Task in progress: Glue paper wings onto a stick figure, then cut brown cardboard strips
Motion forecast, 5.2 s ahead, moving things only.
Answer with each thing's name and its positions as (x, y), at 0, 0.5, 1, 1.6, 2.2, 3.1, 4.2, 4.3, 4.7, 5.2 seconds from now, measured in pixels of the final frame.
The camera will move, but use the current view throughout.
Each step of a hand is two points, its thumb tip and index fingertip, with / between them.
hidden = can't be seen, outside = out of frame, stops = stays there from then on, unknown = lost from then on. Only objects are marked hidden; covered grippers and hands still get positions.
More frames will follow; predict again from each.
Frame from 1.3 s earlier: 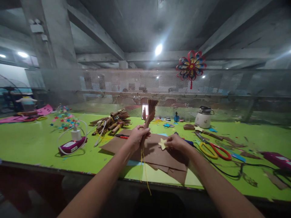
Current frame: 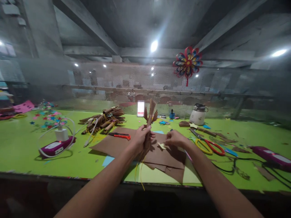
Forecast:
brown paper winged broom figure with yellow string: (148, 126) (149, 131) (155, 130) (152, 128) (152, 128) (150, 130) stops
blue hot glue gun: (188, 140) (188, 140) (188, 140) (188, 140) (188, 140) (173, 135) (165, 124) stops
left hand: (151, 126)/(150, 128) (152, 129)/(151, 131) (158, 130)/(160, 129) (154, 127)/(157, 129) (156, 130)/(154, 129) (152, 127)/(154, 129) (152, 127)/(153, 131) stops
right hand: (165, 143)/(168, 143) (160, 148)/(158, 143) (153, 136)/(153, 131) (154, 139)/(153, 128) (165, 125)/(165, 127) (177, 139)/(176, 137) (168, 129)/(168, 135) (168, 129)/(168, 135) (168, 130)/(170, 136) (167, 130)/(171, 136)

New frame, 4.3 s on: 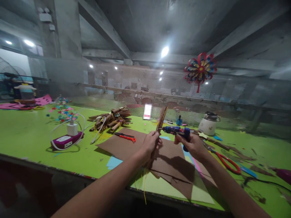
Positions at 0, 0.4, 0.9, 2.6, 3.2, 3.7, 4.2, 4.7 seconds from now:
blue hot glue gun: (178, 131) (177, 132) (177, 132) (175, 134) (175, 135) (180, 141) (181, 152) (181, 152)
right hand: (177, 137)/(176, 143) (177, 137)/(179, 144) (177, 137)/(180, 144) (176, 139)/(174, 138) (176, 139)/(175, 137) (181, 144)/(179, 141) (179, 139)/(176, 137) (171, 119)/(171, 123)

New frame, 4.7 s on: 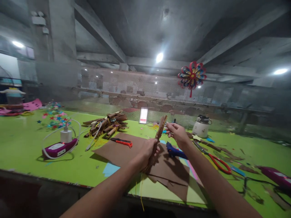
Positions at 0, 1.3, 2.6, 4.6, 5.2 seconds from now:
left hand: (157, 140)/(160, 145) (154, 139)/(156, 143) (153, 138)/(155, 141) stops
right hand: (167, 123)/(167, 127) (156, 143)/(152, 137) (155, 145)/(152, 139) (153, 146)/(151, 140) (155, 145)/(153, 137)

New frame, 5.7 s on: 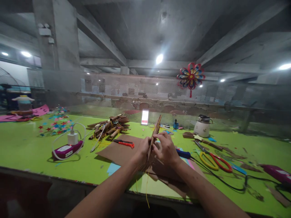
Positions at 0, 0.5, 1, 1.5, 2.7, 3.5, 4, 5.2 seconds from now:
blue hot glue gun: (182, 153) (182, 153) (182, 153) (182, 153) (182, 153) (182, 153) (175, 151) (175, 151)
right hand: (155, 146)/(153, 138) (155, 145)/(153, 138) (156, 145)/(154, 137) (160, 142)/(158, 132) (168, 130)/(166, 136) (170, 133)/(170, 137) (183, 157)/(180, 155) (180, 155)/(175, 149)

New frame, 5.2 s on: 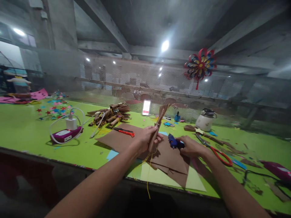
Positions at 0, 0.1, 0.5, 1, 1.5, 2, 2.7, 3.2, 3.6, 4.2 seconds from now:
blue hot glue gun: (175, 142) (176, 141) (178, 137) (178, 126) (177, 126) (177, 126) (177, 126) (177, 126) (176, 126) (177, 131)

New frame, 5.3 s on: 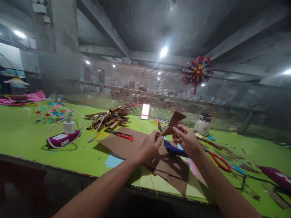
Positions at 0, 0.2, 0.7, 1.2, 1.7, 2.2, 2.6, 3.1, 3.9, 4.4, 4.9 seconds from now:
brown paper winged broom figure with yellow string: (164, 131) (165, 132) (165, 134) (165, 137) (164, 137) (162, 135) stops
left hand: (163, 138)/(162, 138) (163, 139)/(163, 137) (165, 139)/(163, 141) (167, 139)/(165, 143) (164, 139)/(164, 144) (163, 135)/(162, 140) stops
right hand: (174, 129)/(174, 129) (174, 128)/(175, 131) (174, 130)/(173, 131) (172, 135)/(171, 133) (169, 139)/(165, 139) (166, 141)/(162, 138) (164, 143)/(160, 137) (164, 144)/(159, 137) stops

